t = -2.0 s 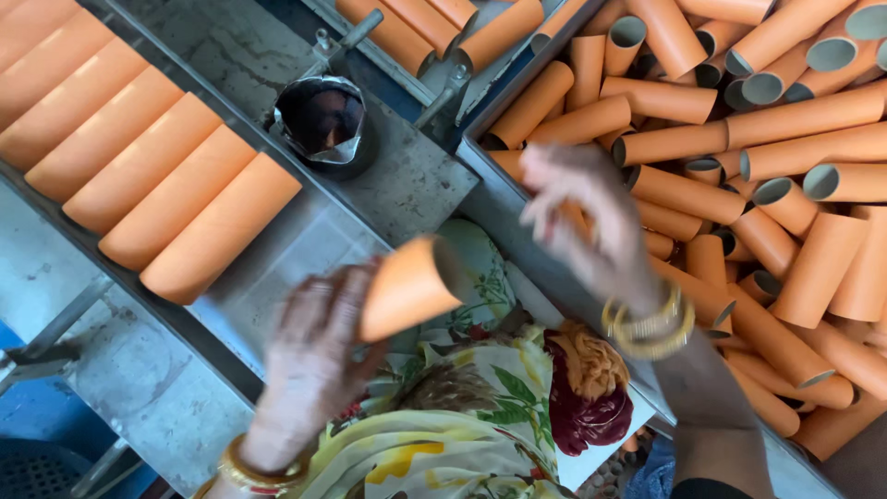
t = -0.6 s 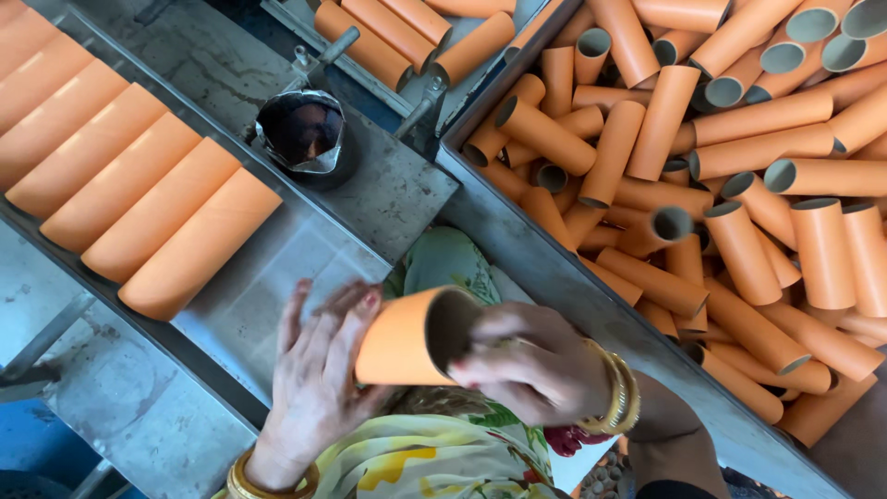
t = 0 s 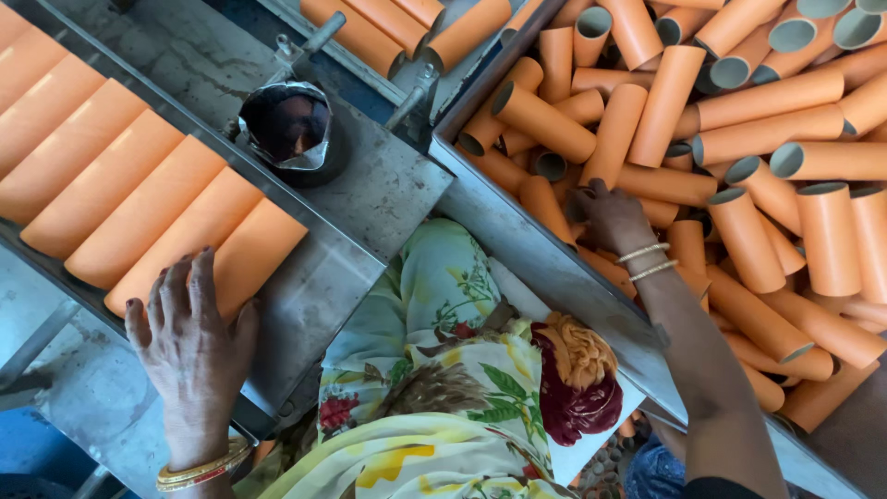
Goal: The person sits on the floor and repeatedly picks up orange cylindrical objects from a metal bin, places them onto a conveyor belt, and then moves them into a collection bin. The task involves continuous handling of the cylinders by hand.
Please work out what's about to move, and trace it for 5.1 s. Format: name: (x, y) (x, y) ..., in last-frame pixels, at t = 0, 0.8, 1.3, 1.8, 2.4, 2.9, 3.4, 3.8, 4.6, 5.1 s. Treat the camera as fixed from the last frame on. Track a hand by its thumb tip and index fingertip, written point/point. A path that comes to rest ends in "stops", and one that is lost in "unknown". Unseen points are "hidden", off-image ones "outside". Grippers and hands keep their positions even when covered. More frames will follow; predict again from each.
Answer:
orange cardboard tube: (249, 259) outside stops
orange cardboard tube: hidden (473, 320) (231, 266) (241, 260) (30, 186) stops
orange cardboard tube: (543, 122) (543, 122) (543, 122) (538, 117) (416, 336) (238, 270) (209, 257) (151, 237) stops
orange cardboard tube: (613, 136) (613, 136) (613, 136) (613, 136) (613, 136) (614, 131) (666, 123) (422, 326) (256, 258) (204, 247)
left hand: (252, 305)/(203, 251) (410, 352)/(402, 273) (245, 306)/(183, 259) (245, 298)/(195, 255) (393, 359)/(384, 292) (241, 317)/(190, 270) (259, 314)/(203, 262) (392, 362)/(385, 291) (263, 326)/(207, 282) (256, 325)/(198, 283)
right hand: (587, 230)/(575, 192) (526, 376)/(538, 286) (556, 133)/(517, 87) (555, 138)/(557, 110) (503, 360)/(513, 333) (591, 199)/(586, 161) (728, 150)/(726, 125) (489, 285)/(467, 264) (550, 90)/(566, 73) (537, 113)/(547, 94)

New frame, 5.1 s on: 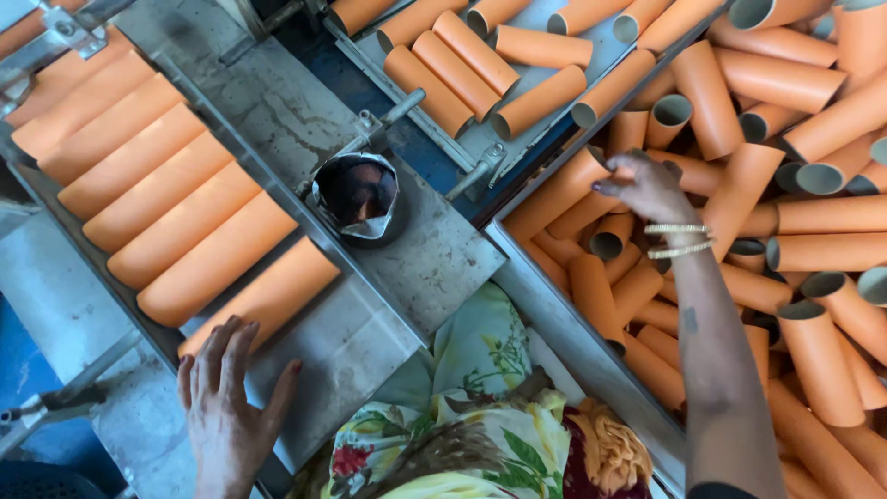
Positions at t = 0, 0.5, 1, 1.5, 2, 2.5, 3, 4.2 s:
orange cardboard tube: (263, 301) (171, 309) stops
pair of orange cardboard tubes: hidden (659, 240) (289, 384) (241, 325) (244, 319) (205, 257) stops
orange cardboard tube: hidden hidden hidden hidden (559, 228) (576, 354) (273, 335) (236, 322)
orange cardboard tube: hidden hidden hidden hidden hidden hidden (592, 256) (321, 344)
left hand: (294, 370)/(251, 326) (264, 367)/(212, 331) (286, 453)/(219, 400) (274, 368)/(231, 326) (272, 363)/(229, 323) (373, 428)/(336, 365) (290, 366)/(244, 307) (316, 387)/(285, 321)
right hand: (598, 190)/(612, 172) (712, 272)/(723, 262) (398, 320)/(393, 304) (465, 294)/(462, 249) (601, 272)/(608, 226) (656, 375)/(705, 337) (592, 294)/(613, 239) (613, 279)/(637, 231)

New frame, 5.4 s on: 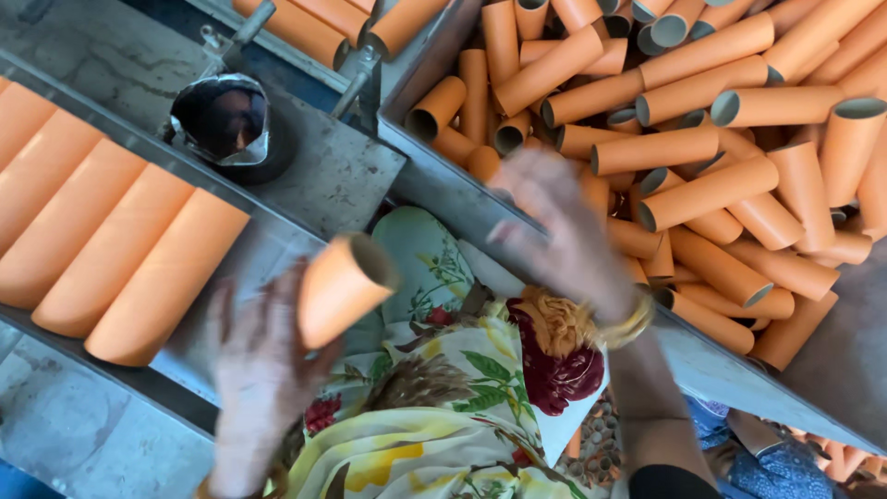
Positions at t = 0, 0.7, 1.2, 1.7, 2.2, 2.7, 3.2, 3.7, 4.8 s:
orange cardboard tube: (340, 288) (212, 268) (183, 257) stops
orange cardboard tube: (710, 194) (648, 207) (458, 318) (202, 267) (211, 270) (242, 285) stops
orange cardboard tube: hidden hidden (629, 241) (629, 241) (628, 229) (505, 328) (197, 269) (206, 265) (247, 266)
left hand: (338, 341)/(299, 260) (221, 315)/(171, 283) (397, 337)/(375, 270) (212, 320)/(153, 277) (216, 313)/(158, 280) (412, 343)/(412, 280) (200, 318)/(138, 273) (199, 315)/(145, 283) (363, 325)/(352, 267)
right hand: (510, 238)/(512, 197) (675, 174)/(690, 152) (487, 338)/(474, 337) (622, 239)/(646, 199) (620, 247)/(649, 214) (506, 345)/(526, 263) (657, 231)/(691, 197) (629, 248)/(688, 207) (596, 242)/(628, 185)

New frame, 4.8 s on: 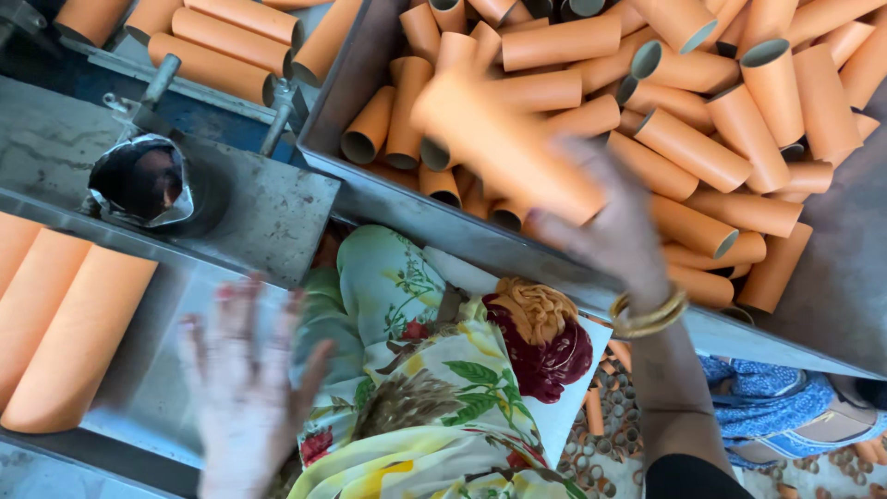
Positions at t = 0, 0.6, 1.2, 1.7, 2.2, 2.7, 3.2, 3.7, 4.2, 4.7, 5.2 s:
orange cardboard tube: (506, 146) (141, 327) (72, 333) (72, 333) (72, 333) (72, 333) (72, 333) (72, 333) (72, 333) hidden hidden
orange cardboard tube: hidden (502, 172) (481, 118) (385, 306) (138, 340) (125, 324) (78, 333) stops
orange cardboard tube: hidden hidden hidden hidden hidden hidden (535, 163) (236, 314) (123, 327) (74, 342) (74, 342)
orange cardboard tube: hidden hidden hidden hidden hidden hidden hidden hidden (645, 183) (609, 117) (366, 322)
left hand: (324, 349)/(294, 295) (177, 368)/(95, 339) (262, 355)/(207, 306) (338, 346)/(330, 288) (147, 394)/(78, 365) (171, 381)/(93, 359) (329, 354)/(278, 293) (232, 361)/(162, 314) (138, 383)/(71, 366) (240, 357)/(179, 314) (324, 363)/(276, 293)
right hand: (538, 219)/(555, 156) (528, 193)/(504, 142) (507, 168)/(520, 104) (422, 291)/(405, 187) (601, 197)/(630, 133) (581, 191)/(585, 158) (581, 192)/(607, 149) (572, 175)/(590, 127) (635, 209)/(672, 170) (592, 186)/(609, 149) (486, 250)/(483, 196)

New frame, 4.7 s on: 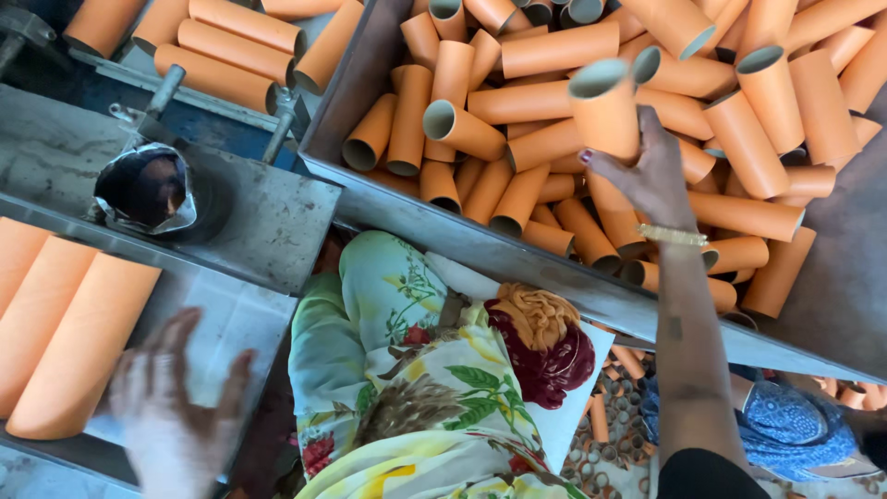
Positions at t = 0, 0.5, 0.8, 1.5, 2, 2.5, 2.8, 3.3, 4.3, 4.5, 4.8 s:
orange cardboard tube: (606, 111) (354, 317) (139, 343) (84, 338) (84, 338) (84, 338) (84, 338) (84, 338) (84, 338) (84, 338) hidden
orange cardboard tube: hidden hidden hidden (493, 208) (325, 320) (131, 335) (101, 344) stops
orange cardboard tube: hidden hidden hidden hidden (680, 92) (713, 81) (694, 68) (385, 323) (116, 347) stops
orange cardboard tube: hidden hidden hidden hidden (634, 102) (634, 102) (634, 102) (634, 102) (584, 91) (387, 256) (323, 316)
left hand: (249, 358)/(189, 318) (330, 363)/(280, 295) (169, 396)/(86, 362) (337, 371)/(329, 324) (271, 365)/(233, 311) (146, 394)/(80, 379) (181, 375)/(119, 353) (349, 351)/(344, 296) (243, 361)/(171, 328) (350, 353)/(316, 304) (306, 360)/(272, 305)
right hand: (596, 181)/(612, 144) (487, 248)/(483, 195) (654, 223)/(678, 189) (527, 269)/(523, 168) (508, 207)/(516, 144) (655, 137)/(742, 83) (663, 118)/(707, 92) (453, 328)/(422, 253) (601, 148)/(650, 101) (479, 300)/(485, 221) (490, 257)/(484, 206)

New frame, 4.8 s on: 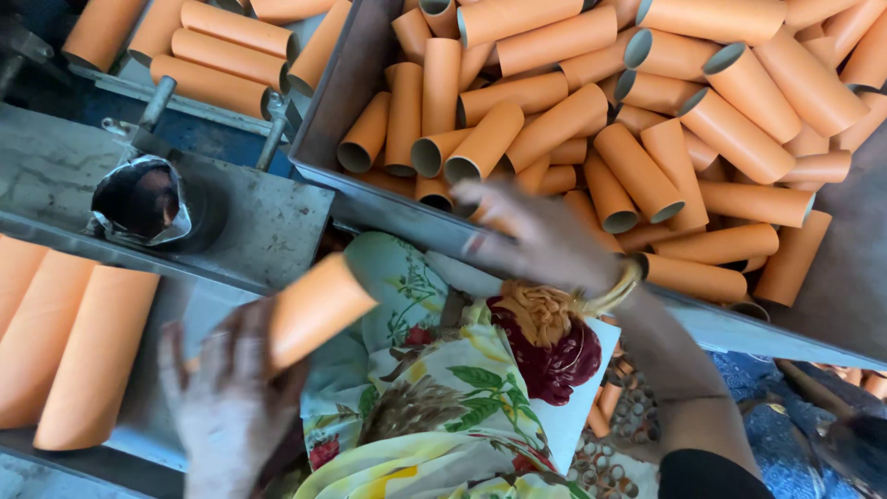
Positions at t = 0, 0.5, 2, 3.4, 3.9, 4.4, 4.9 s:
orange cardboard tube: (312, 312) (145, 348) (50, 347) (50, 347) hidden hidden hidden
orange cardboard tube: hidden hidden (239, 324) (39, 332) stops
orange cardboard tube: hidden hidden hidden (346, 297) (109, 342) (96, 328) (51, 340)
orange cardboard tube: (484, 143) (484, 143) (484, 143) (484, 143) (484, 143) (472, 141) (410, 154)
left hand: (299, 357)/(261, 303) (162, 399)/(96, 377) (229, 367)/(170, 339) (346, 358)/(272, 298) (143, 382)/(59, 354) (156, 368)/(84, 351) (306, 354)/(247, 304)
right hand: (479, 247)/(472, 196) (669, 220)/(704, 165) (537, 174)/(542, 130) (437, 308)/(419, 299) (488, 123)/(482, 84) (466, 184)/(458, 139) (558, 164)/(524, 142)

